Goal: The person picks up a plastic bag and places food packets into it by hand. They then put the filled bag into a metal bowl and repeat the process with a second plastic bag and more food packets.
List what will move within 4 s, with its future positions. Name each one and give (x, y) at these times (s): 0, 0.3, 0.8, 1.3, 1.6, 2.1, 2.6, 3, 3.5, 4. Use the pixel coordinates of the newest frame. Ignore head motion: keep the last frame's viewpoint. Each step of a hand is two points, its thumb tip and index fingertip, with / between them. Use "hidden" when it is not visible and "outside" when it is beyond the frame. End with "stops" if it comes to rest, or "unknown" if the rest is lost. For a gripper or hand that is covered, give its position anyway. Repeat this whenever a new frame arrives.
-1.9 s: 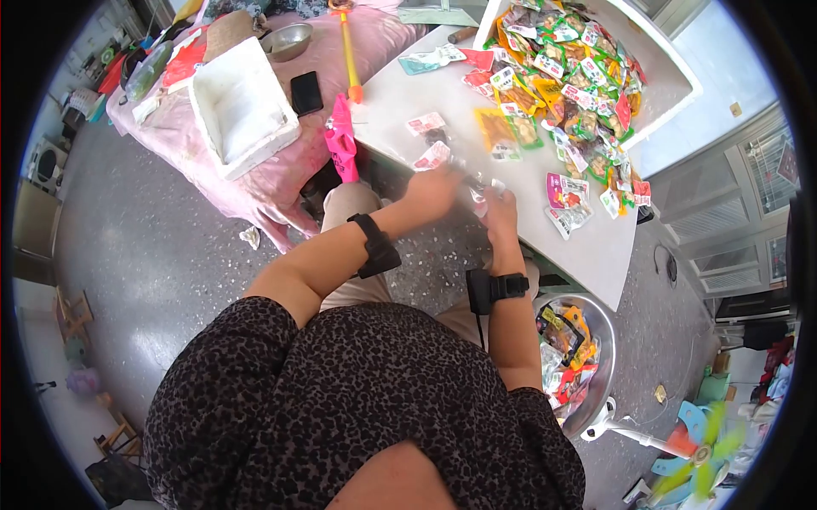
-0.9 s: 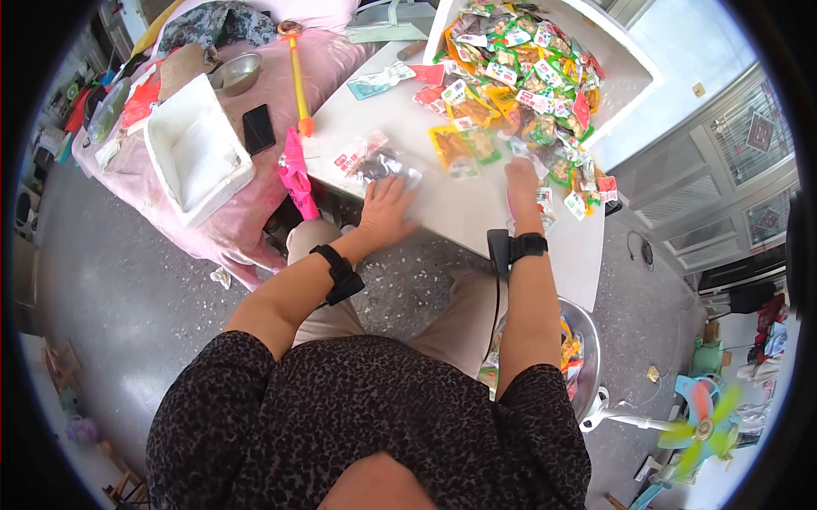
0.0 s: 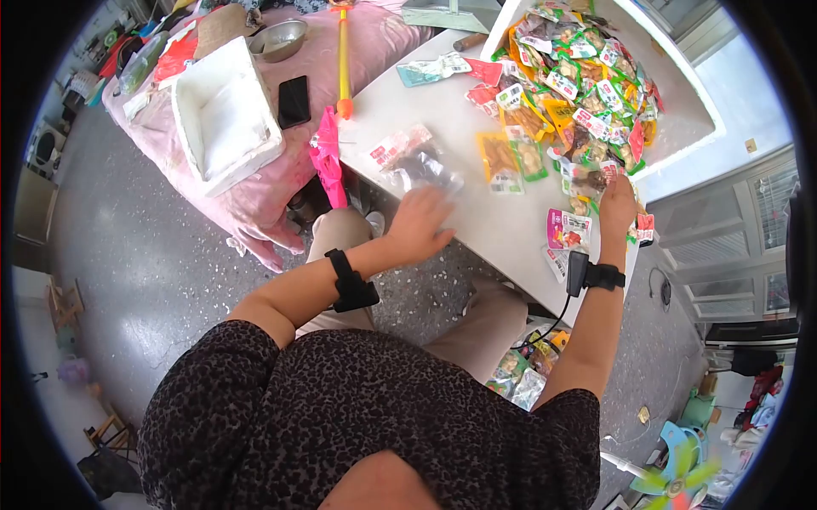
clear plastic bag: (424, 168) (424, 168) (424, 168) (424, 175) (426, 172) (426, 184) (429, 189) (429, 178) (435, 188) (469, 175)
clear dark-snack packet with red-white label: (597, 177) (524, 235) (480, 262) (511, 266) (490, 251) (472, 245) (443, 203) (429, 179) (432, 184) hidden
left hand: (450, 232)/(455, 202) (490, 245)/(490, 207) (481, 239)/(489, 229) (467, 226)/(468, 199) (451, 223)/(447, 214) (453, 232)/(452, 224) (453, 242)/(452, 235) (451, 231)/(453, 224) (415, 245)/(433, 235) (443, 164)/(444, 161)
right hand: (613, 180)/(615, 178) (554, 226)/(556, 224) (510, 300)/(508, 284) (534, 293)/(533, 290) (516, 272)/(515, 268) (506, 259)/(502, 257) (471, 238)/(470, 235) (465, 207)/(458, 200) (486, 225)/(500, 207) (511, 193)/(509, 190)

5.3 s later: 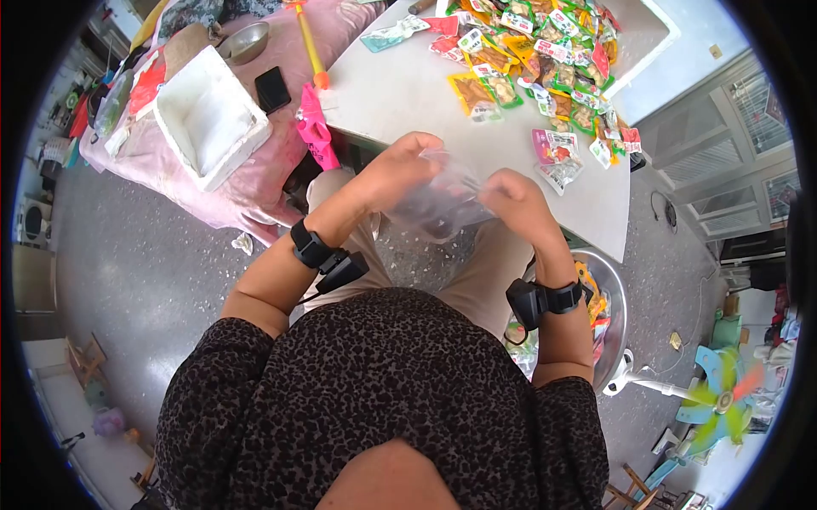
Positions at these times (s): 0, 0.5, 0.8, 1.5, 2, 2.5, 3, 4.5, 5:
clear plastic bag: (440, 201) (470, 220) (461, 251) (484, 271) (587, 336) (581, 374) hidden hidden hidden
clear plastic bag: hidden hidden hidden hidden hidden hidden hidden (231, 104) (381, 165)
left hand: (437, 159)/(442, 150) (465, 203)/(468, 201) (470, 223)/(472, 222) (504, 239)/(506, 236) (431, 207)/(431, 207) (422, 211)/(421, 211) (413, 202)/(413, 202) (254, 110)/(251, 116) (423, 181)/(422, 178)
right hand: (483, 197)/(487, 195) (482, 232)/(496, 203) (477, 246)/(483, 243) (512, 269)/(508, 268) (603, 351)/(598, 355) (592, 378)/(593, 381) (560, 294)/(561, 293) (506, 229)/(510, 218) (430, 181)/(426, 171)

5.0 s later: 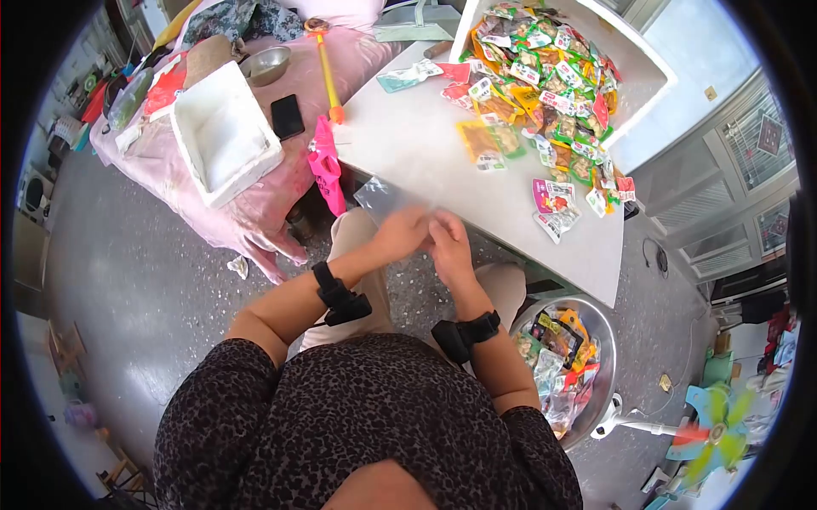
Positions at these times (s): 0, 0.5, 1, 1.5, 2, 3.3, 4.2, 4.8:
clear plastic bag: (389, 204) (409, 211) (420, 219) (417, 175) (413, 179) (427, 127) (410, 123) (413, 132)
yellow snack packet: (481, 144) (481, 144) (481, 144) (481, 144) (481, 144) (481, 144) (471, 132) (475, 201)
left hand: (429, 223)/(427, 221) (433, 239)/(434, 237) (439, 234)/(438, 236) (440, 201)/(436, 196) (420, 178)/(417, 177) (441, 153)/(442, 148) stops
right hand: (436, 224)/(433, 214) (449, 231)/(441, 228) (452, 225)/(443, 223) (451, 190)/(442, 191) (449, 188)/(443, 189) (556, 196)/(565, 190) (470, 154)/(479, 143) (475, 218)/(488, 188)

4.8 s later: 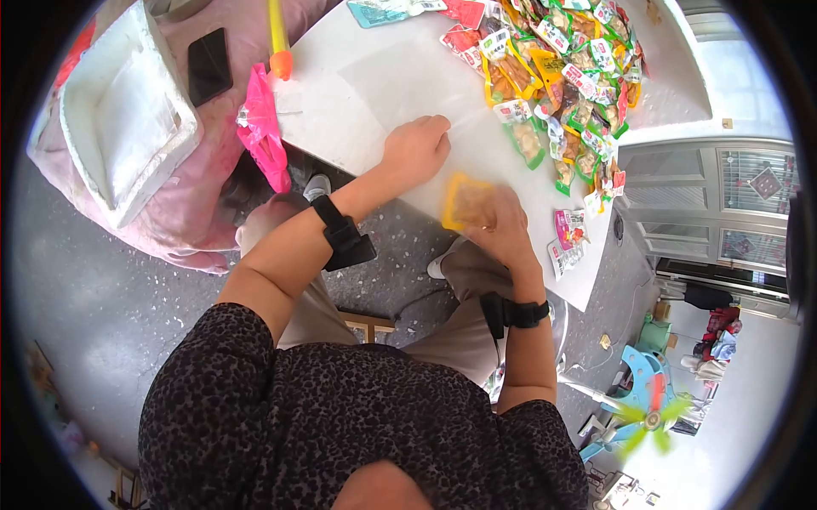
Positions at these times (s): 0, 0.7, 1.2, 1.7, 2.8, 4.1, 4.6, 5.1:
clear plastic bag: (402, 102) (415, 105) (411, 102) (395, 112) (416, 128) (405, 115) stops
yellow snack packet: (472, 205) (489, 174) (473, 182) (469, 160) (417, 121) (406, 109) stops
yellow snack packet: (509, 68) (509, 68) (509, 68) (509, 68) (509, 68) (521, 72) (506, 179) (492, 185)
left hand: (441, 136)/(442, 131) (445, 156)/(442, 153) (450, 150)/(443, 147) (453, 168)/(453, 162) (472, 191)/(474, 183) (461, 178)/(456, 174) (485, 163)/(483, 147) (486, 161)/(488, 146)
right hand: (471, 230)/(492, 192) (507, 199)/(509, 173) (494, 203)/(492, 181) (481, 195)/(494, 174) (485, 168)/(476, 159) (550, 84)/(554, 80) (538, 155)/(539, 149) (524, 226)/(516, 201)

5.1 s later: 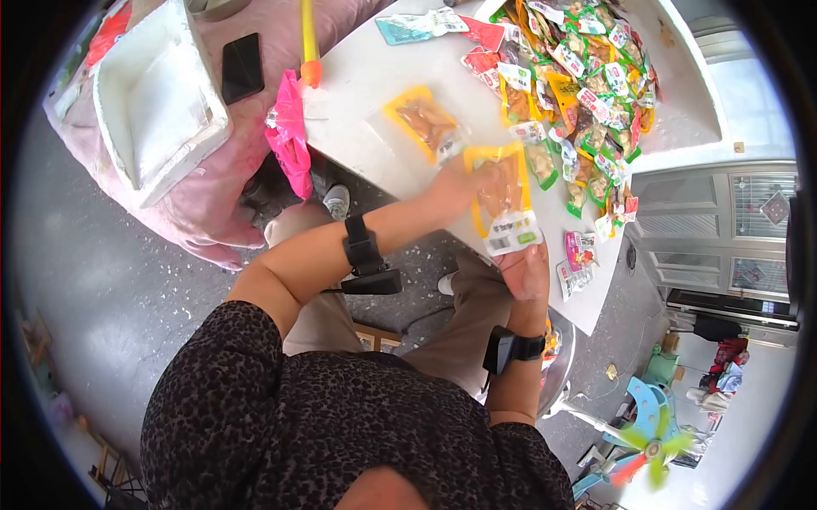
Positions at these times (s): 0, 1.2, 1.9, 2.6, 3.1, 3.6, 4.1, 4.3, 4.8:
clear plastic bag: (421, 127) (436, 144) (435, 149) (444, 178) (450, 170) (454, 158) (451, 155) (452, 156) (452, 185)
yellow snack packet: (502, 198) (506, 220) (491, 222) (438, 178) (420, 150) (416, 145) stops
yellow snack packet: hidden hidden hidden hidden hidden hidden (569, 125) (593, 140) (563, 217)
left hand: (498, 176)/(500, 162) (479, 196)/(474, 196) (471, 200)/(467, 198) (479, 232)/(475, 227) (476, 226)/(479, 219) (460, 221)/(463, 214) (460, 223)/(462, 214) (458, 223)/(461, 214) (497, 242)/(493, 218)
right hand: (532, 239)/(525, 216) (525, 237)/(527, 223) (515, 242)/(516, 227) (490, 220)/(483, 208) (477, 191)/(469, 179) (561, 179)/(573, 175) (568, 171)/(575, 168) (602, 182)/(602, 179) (600, 238)/(599, 227)

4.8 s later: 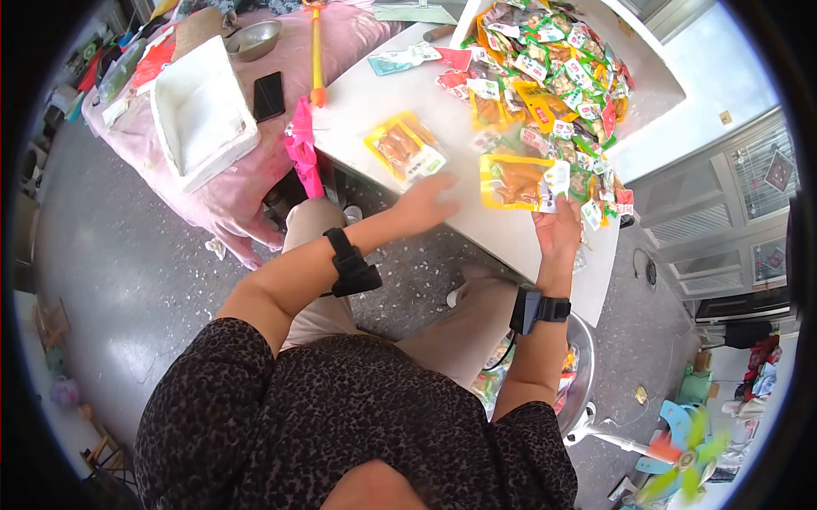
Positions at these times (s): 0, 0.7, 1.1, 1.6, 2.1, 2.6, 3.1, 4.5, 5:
yellow snack packet: (522, 182) (482, 255) (482, 241) (485, 222) (479, 221) (487, 224) (479, 213) (487, 219) (469, 208)
left hand: (457, 202)/(454, 185) (456, 238)/(464, 236) (448, 219)/(459, 195) (431, 194)/(426, 190) (429, 197)/(424, 191) (428, 197)/(425, 192) (434, 203)/(426, 191) (428, 193)/(426, 195) (429, 190)/(430, 181)
right hand: (562, 195)/(559, 186) (517, 253)/(502, 246) (504, 258)/(502, 245) (505, 235)/(508, 223) (497, 233)/(501, 221) (502, 237)/(509, 227) (494, 228)/(501, 219) (501, 233)/(509, 224) (483, 219)/(487, 207)

